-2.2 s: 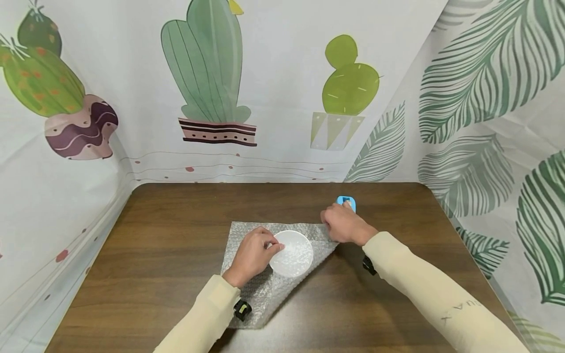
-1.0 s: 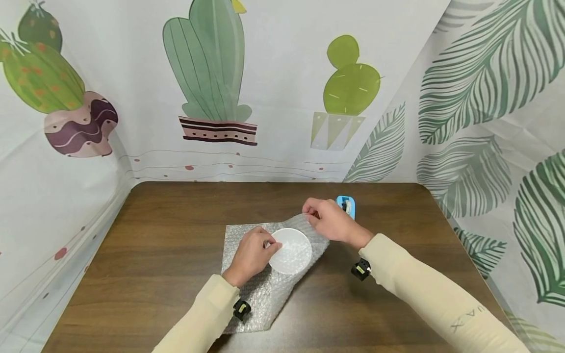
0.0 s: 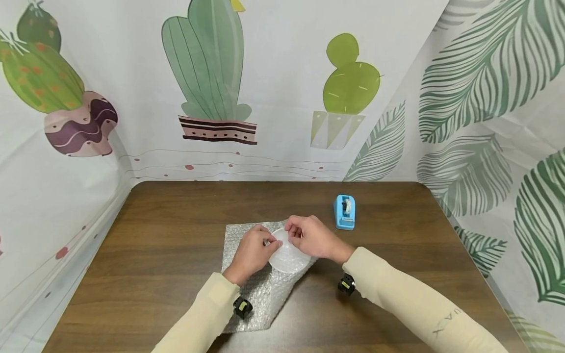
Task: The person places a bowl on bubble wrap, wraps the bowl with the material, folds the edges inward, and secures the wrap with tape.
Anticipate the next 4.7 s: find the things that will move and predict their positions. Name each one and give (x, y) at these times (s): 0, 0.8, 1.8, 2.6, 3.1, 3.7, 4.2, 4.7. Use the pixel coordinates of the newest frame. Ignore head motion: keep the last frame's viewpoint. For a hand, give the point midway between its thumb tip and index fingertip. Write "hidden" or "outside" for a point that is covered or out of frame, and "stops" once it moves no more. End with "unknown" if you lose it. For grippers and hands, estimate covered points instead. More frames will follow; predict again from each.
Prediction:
left hand: (281, 246) (280, 243) (280, 241) (278, 236) (230, 230) (241, 232) (262, 243) (279, 250)

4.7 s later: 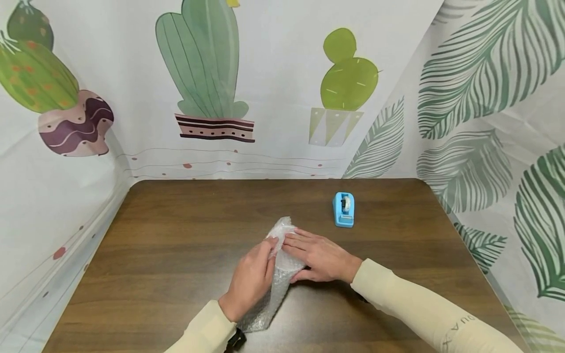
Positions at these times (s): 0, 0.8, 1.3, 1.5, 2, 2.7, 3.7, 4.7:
left hand: (277, 249) (284, 261) (288, 262) (291, 261) (292, 264) (269, 256) (229, 311) (246, 286)

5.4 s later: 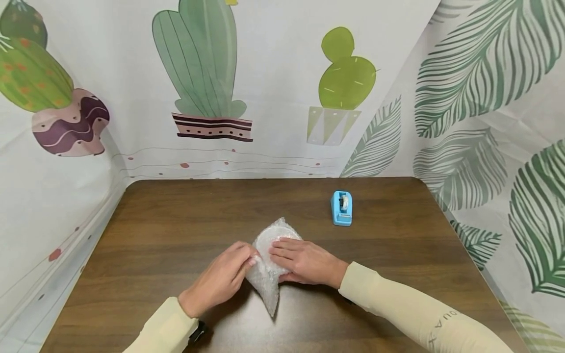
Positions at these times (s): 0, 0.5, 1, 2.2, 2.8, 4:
bubble wrap sheet: (269, 264) (272, 259) (276, 255) (278, 252) (279, 249) (283, 247)
left hand: (258, 262) (266, 245) (272, 230) (274, 228) (272, 226) (275, 224)
right hand: (276, 270) (274, 271) (279, 272) (289, 264) (293, 258) (283, 272)

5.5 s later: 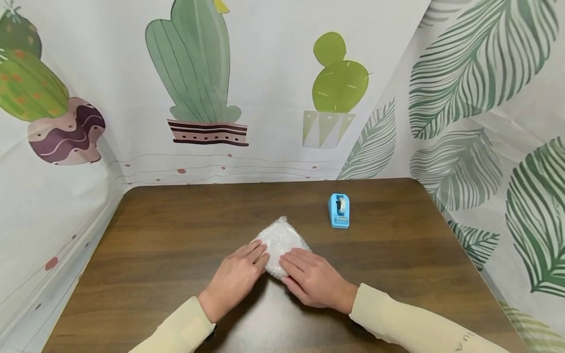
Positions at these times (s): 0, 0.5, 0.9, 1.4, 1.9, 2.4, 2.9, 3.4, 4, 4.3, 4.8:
piece of clear tape: hidden hidden hidden hidden hidden hidden (343, 212) (342, 221) (340, 227) (330, 222) (287, 216)
right hand: (282, 270) (328, 216) (350, 208) (347, 216) (346, 214) (347, 216) (348, 219) (346, 231) (343, 234) (332, 230) (293, 223)

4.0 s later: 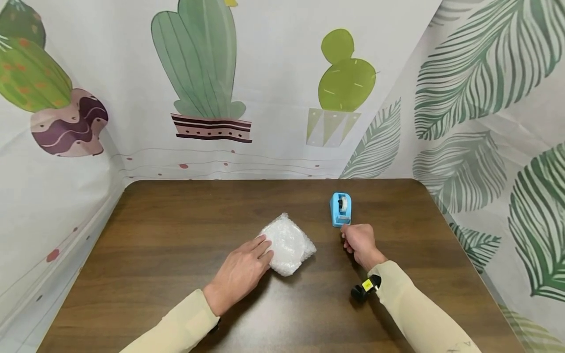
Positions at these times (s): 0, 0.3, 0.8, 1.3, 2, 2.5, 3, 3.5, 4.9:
piece of clear tape: (342, 227) (332, 221) (289, 214) (278, 213) (281, 219) (281, 217) (283, 219) (279, 222) hidden
left hand: (270, 261) (270, 261) (270, 261) (270, 260) (270, 238) (283, 216) (281, 218) (279, 220) unknown
right hand: (345, 234) (334, 229) (296, 221) (284, 225) (286, 229) (287, 230) stops

